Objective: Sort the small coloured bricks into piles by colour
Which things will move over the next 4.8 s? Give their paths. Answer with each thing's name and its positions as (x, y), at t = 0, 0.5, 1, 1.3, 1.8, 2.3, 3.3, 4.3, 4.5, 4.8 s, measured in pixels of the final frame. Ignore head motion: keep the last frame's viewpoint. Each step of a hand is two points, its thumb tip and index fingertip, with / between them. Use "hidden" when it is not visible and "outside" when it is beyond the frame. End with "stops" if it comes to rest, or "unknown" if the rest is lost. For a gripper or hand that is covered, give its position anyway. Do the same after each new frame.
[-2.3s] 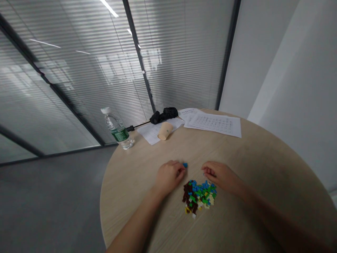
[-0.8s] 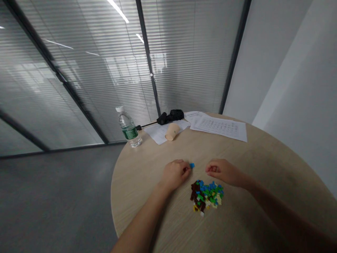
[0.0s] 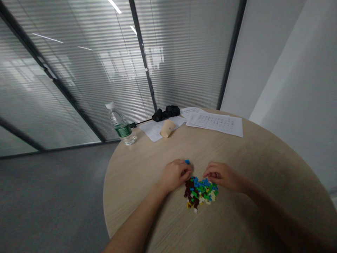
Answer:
small blue brick: (204, 178) (203, 169) (193, 164) (188, 162) hidden hidden hidden hidden hidden hidden
left hand: (189, 172)/(190, 174) (195, 170)/(195, 169) (190, 163)/(190, 165) (187, 161)/(186, 162) (188, 165)/(188, 163) (188, 165)/(191, 159) (190, 163)/(190, 164) (191, 173)/(192, 173) (190, 179)/(190, 177) (185, 184)/(185, 182)
right hand: (208, 178)/(205, 181) (205, 170)/(204, 172) (204, 167)/(200, 167) (205, 168)/(200, 168) (204, 171)/(199, 170) (203, 178)/(202, 180) (203, 169)/(201, 167) (212, 180)/(212, 184) (215, 181)/(214, 183) (219, 190)/(216, 188)

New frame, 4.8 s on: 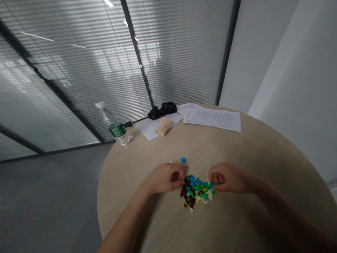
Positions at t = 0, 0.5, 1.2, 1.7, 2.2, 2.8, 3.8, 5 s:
small green brick: hidden hidden (195, 179) (187, 166) (169, 162) (193, 163) (196, 160) (196, 160)
left hand: (182, 184)/(181, 181) (181, 173)/(186, 173) (196, 179)/(196, 174) (186, 167)/(187, 167) (167, 161)/(166, 164) (192, 166)/(191, 167) (182, 166)/(185, 162) (187, 177)/(189, 179)
right hand: (216, 188)/(213, 186) (215, 184)/(216, 186) (211, 180)/(211, 178) (207, 172)/(204, 167) (210, 170)/(207, 172) (208, 168)/(205, 168) (204, 168)/(197, 160) (200, 184)/(200, 187)

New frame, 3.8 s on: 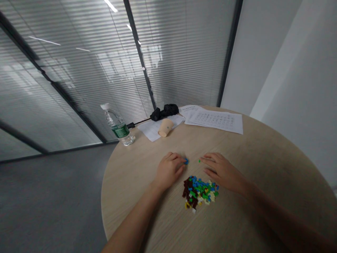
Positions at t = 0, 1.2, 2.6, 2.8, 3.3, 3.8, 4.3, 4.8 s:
left hand: (184, 166)/(187, 163) (189, 178)/(191, 179) (201, 182)/(196, 184) (202, 181)/(197, 184) (182, 159)/(181, 159) (183, 162)/(183, 159) (186, 164)/(186, 161) (194, 169)/(194, 171)
right hand: (206, 169)/(199, 161) (202, 185)/(202, 188) (200, 185)/(202, 186) (200, 180)/(201, 182) (203, 171)/(201, 172) (204, 172)/(203, 175) (201, 179)/(197, 181) (203, 173)/(203, 176)

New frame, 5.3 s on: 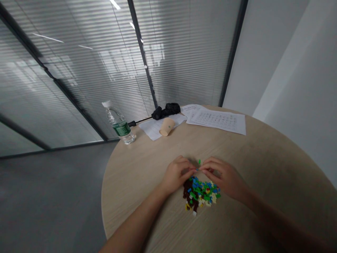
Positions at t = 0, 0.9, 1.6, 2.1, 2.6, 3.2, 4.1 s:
small blue brick: (198, 169) (185, 160) hidden hidden hidden hidden hidden
small dark brown brick: hidden hidden hidden hidden hidden (187, 191) (199, 176)
left hand: (196, 170)/(194, 173) (184, 162)/(184, 158) (187, 168)/(187, 169) (190, 177)/(191, 179) (185, 195)/(186, 188) (186, 196)/(187, 192) (200, 178)/(196, 179)
right hand: (204, 171)/(200, 173) (205, 169)/(201, 173) (201, 183)/(194, 182) (201, 182)/(201, 185) (202, 181)/(202, 185) (202, 182)/(201, 186) (201, 178)/(200, 179)

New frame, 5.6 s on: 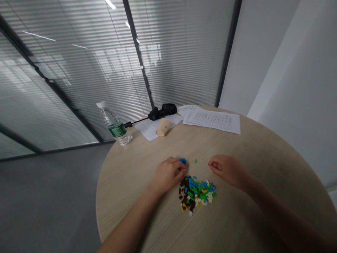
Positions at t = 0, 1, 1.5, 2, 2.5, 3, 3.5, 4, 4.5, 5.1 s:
small dark brown brick: hidden hidden hidden (180, 184) (194, 177) (206, 162) (207, 164) (206, 162) stops
left hand: (183, 171)/(184, 172) (180, 179)/(181, 180) (179, 187)/(181, 187) (175, 185)/(178, 185) (193, 178)/(192, 179) (185, 167)/(186, 169) (183, 166)/(185, 168) (184, 166)/(185, 169) (185, 169)/(186, 171) (186, 175)/(188, 176)
right hand: (213, 167)/(212, 169) (204, 176)/(205, 181) (204, 180)/(203, 185) (203, 179)/(203, 183) (197, 178)/(196, 181) (210, 162)/(207, 164) (210, 166)/(207, 164) (208, 164)/(204, 165) (206, 163)/(204, 164) (197, 179)/(192, 181)

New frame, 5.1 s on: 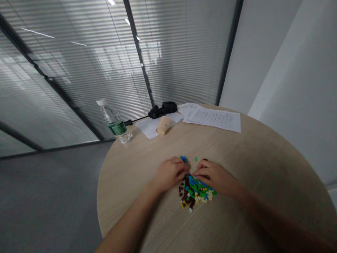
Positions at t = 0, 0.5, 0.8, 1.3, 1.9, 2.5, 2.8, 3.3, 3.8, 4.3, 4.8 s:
small blue brick: hidden hidden hidden (196, 170) (183, 158) (184, 158) hidden hidden hidden hidden hidden
small blue brick: hidden hidden hidden hidden hidden hidden hidden hidden hidden (195, 182) (195, 172)
left hand: (185, 172)/(188, 173) (189, 171)/(190, 173) (192, 172)/(193, 171) (195, 171)/(195, 172) (179, 158)/(179, 158) (181, 159)/(180, 159) (181, 160)/(182, 159) (185, 166)/(187, 166) (187, 168)/(189, 169) (188, 170)/(190, 171) (194, 172)/(193, 177)
right hand: (197, 177)/(192, 179) (199, 176)/(198, 179) (199, 174)/(198, 176) (198, 170)/(198, 167) (202, 164)/(202, 161) (199, 172)/(197, 173) (196, 180)/(188, 180) (197, 179)/(192, 180) (196, 182)/(191, 182) (198, 183)/(195, 184) (199, 174)/(198, 177)

